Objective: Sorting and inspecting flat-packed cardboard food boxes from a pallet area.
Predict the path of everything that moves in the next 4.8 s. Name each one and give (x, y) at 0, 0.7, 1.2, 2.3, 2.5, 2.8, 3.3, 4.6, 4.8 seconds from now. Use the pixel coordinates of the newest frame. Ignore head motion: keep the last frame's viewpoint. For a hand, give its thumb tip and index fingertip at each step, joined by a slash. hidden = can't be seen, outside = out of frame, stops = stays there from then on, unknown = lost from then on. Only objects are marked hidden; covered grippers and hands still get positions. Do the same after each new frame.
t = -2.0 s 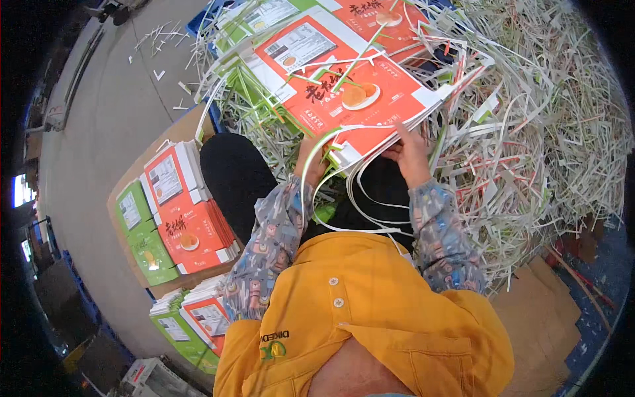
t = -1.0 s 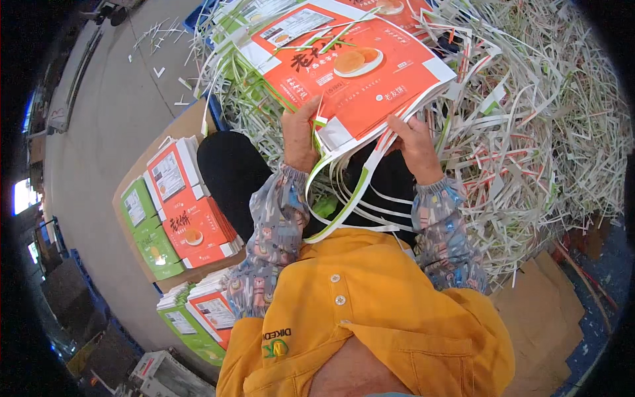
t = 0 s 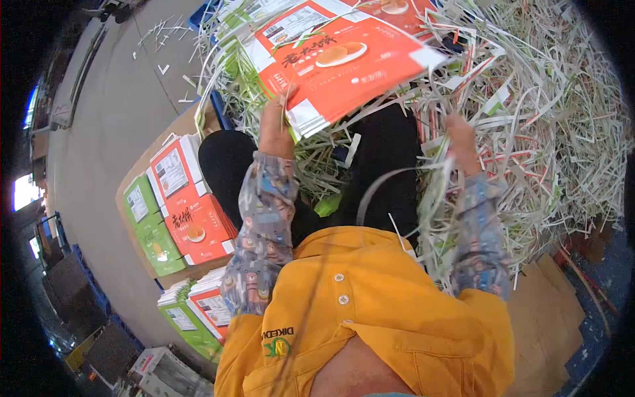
stack of orange flat box blanks: (329, 50) (356, 72) (362, 78) (399, 72) (407, 70) (395, 73) (396, 72) (435, 100) (428, 124)
bunch of white and orange trim strips: (442, 149) (483, 94) stops
bunch of white and green trim strips: (226, 40) (233, 50) (232, 59) (265, 54) (265, 54) (255, 58) (256, 60) (261, 75) (224, 32)
left hand: (295, 88)/(294, 81) (333, 109)/(337, 105) (348, 145)/(351, 149) (343, 105)/(335, 114) (272, 136)/(273, 130) (296, 97)/(288, 89) (288, 137)/(285, 132) (262, 85)/(264, 86) (222, 38)/(217, 35)
right hand: (446, 128)/(446, 122) (413, 127)/(400, 123) (405, 109)/(408, 100) (461, 106)/(460, 99) (474, 105)/(470, 98) (459, 106)/(457, 99) (465, 102)/(459, 97) (529, 169)/(522, 138) (517, 177)/(522, 149)

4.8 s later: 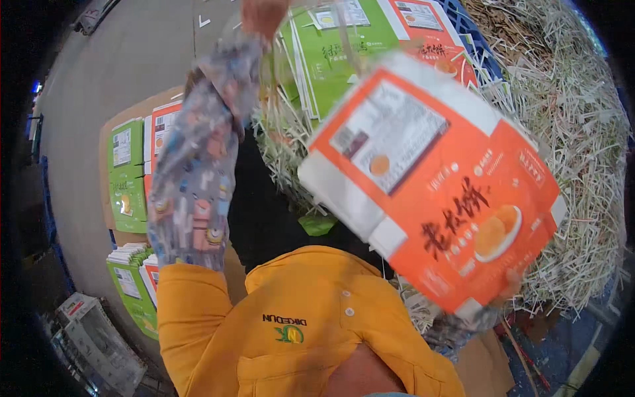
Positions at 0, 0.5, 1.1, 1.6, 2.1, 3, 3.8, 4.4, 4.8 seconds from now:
stack of orange flat box blanks: (437, 189) (389, 131) (363, 134) (359, 139) (353, 141) (232, 93) (188, 120) (339, 66) (342, 77)
bunch of white and green trim strips: (298, 20) (330, 25) (330, 25) (330, 25) (330, 25) (375, 44) (364, 47) (310, 25) (310, 25)
left hand: (289, 23)/(285, 18) (325, 124)/(312, 117) (326, 160)/(325, 150) (314, 170)/(313, 153) (293, 168)/(293, 150) (105, 167)/(117, 122) (75, 210)/(79, 171) (279, 72)/(286, 63) (256, 85)/(234, 54)
right hand: (495, 256)/(506, 235) (392, 193)/(395, 182) (418, 191)/(417, 192) (414, 124)/(418, 130) (414, 130)/(408, 132) (501, 121)/(500, 121) (482, 106)/(485, 103) (436, 68)/(460, 41) (407, 72)/(418, 57)

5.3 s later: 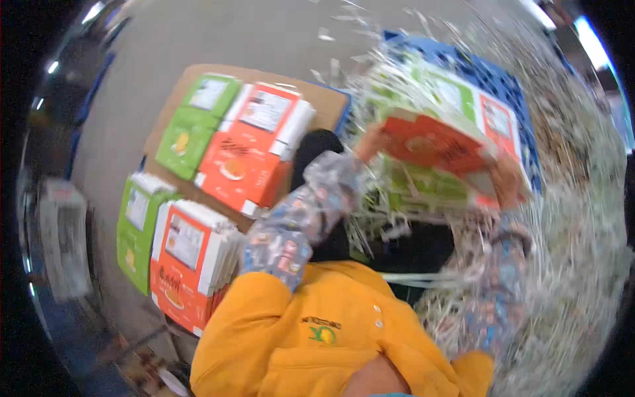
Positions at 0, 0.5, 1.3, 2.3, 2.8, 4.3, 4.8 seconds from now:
stack of orange flat box blanks: (442, 146) (353, 95) (241, 151) (255, 144) stops
left hand: (385, 132)/(390, 124) (286, 136)/(285, 124) (242, 195)/(240, 193) (242, 205)/(226, 206) (275, 132)/(276, 128) (409, 127)/(407, 126) (397, 178)/(396, 165)
right hand: (482, 158)/(490, 153) (422, 74)/(432, 71) (363, 128)/(364, 119) (427, 202)/(431, 200) (431, 185)/(438, 180) (427, 193)/(436, 192) (450, 144)/(465, 120)

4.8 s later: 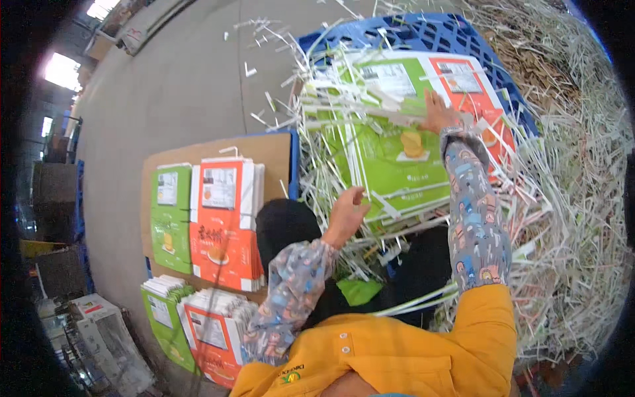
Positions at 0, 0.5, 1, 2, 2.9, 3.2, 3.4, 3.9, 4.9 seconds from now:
bunch of white and green trim strips: (367, 104) (306, 239) hidden hidden hidden hidden hidden hidden hidden
tangled clump of paper scraps: (521, 233) (521, 233) (521, 233) (506, 297) (508, 279) stops
left hand: (370, 204)/(365, 190) (263, 172)/(257, 165) (289, 162)/(286, 156) (352, 199)/(352, 196) (383, 205)/(381, 193) (387, 204)/(385, 194) (388, 202)/(388, 193) (382, 200)/(381, 192) (378, 194)/(375, 184)
right hand: (422, 130)/(430, 96) (347, 271)/(351, 253) unknown

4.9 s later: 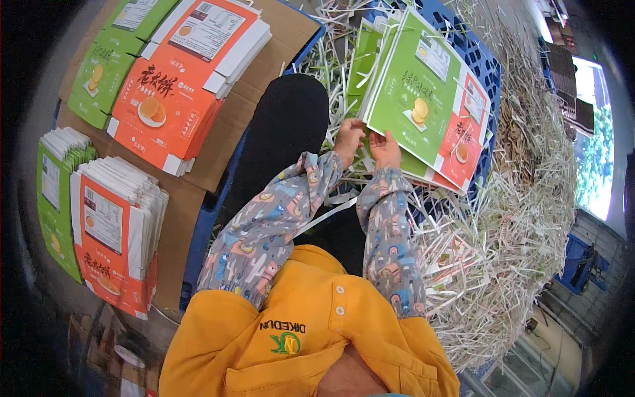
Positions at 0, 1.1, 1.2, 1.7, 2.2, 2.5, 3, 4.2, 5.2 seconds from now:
stack of green and orange printed sheets: (432, 99) (420, 111) (422, 113) (443, 112) (426, 110) (431, 111) (414, 158) (416, 134) (420, 152)
bunch of white and green edge strips: hidden hidden hidden hidden hidden hidden (357, 182) (343, 106) (367, 119)
left hand: (362, 133)/(361, 123) (351, 148)/(353, 146) (355, 147)/(357, 145) (347, 150)/(348, 146) (355, 148)/(356, 144) (369, 134)/(369, 136) (363, 81)/(360, 73) (358, 168)/(357, 157) (370, 155)/(369, 145)
right hand: (391, 131)/(387, 128) (386, 157)/(381, 155) (390, 159)/(385, 156) (436, 160)/(435, 155) (395, 152)/(391, 150) (407, 148)/(403, 143) (395, 242)/(397, 234) (395, 201)/(389, 191) (407, 213)/(402, 214)

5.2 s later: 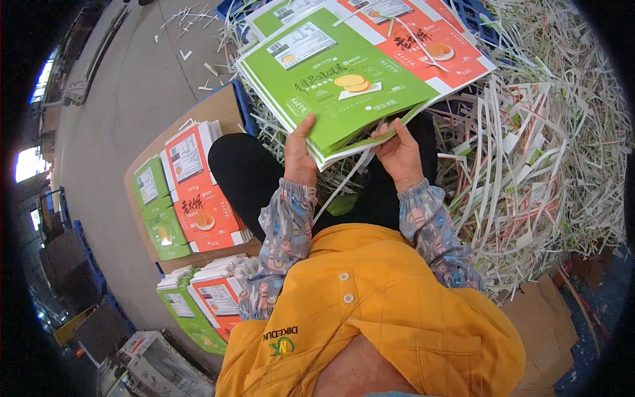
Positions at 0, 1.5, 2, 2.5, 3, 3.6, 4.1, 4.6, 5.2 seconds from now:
stack of green and orange printed sheets: (362, 65) (367, 71) (379, 75) (377, 76) (380, 76) (377, 77) (377, 74) (376, 76) (385, 69)
bunch of white and green edge strips: (273, 107) (305, 131) (324, 129) (324, 134) (326, 133) (315, 132) (317, 129) (310, 120) (260, 109)
left hand: (314, 118)/(316, 110) (345, 170)/(345, 169) (318, 190)/(316, 177) (364, 170)/(360, 162) (363, 161)/(364, 157) (315, 167)/(309, 169) (337, 125)/(335, 121) (316, 138)/(323, 137) (251, 143)/(248, 136)
right hand: (400, 121)/(393, 128) (385, 122)/(383, 116) (420, 119)/(416, 113) (412, 118)/(409, 113) (412, 119)/(409, 114) (413, 117)/(409, 113) (414, 119)/(409, 114) (421, 115)/(418, 110) (449, 111)/(437, 108)

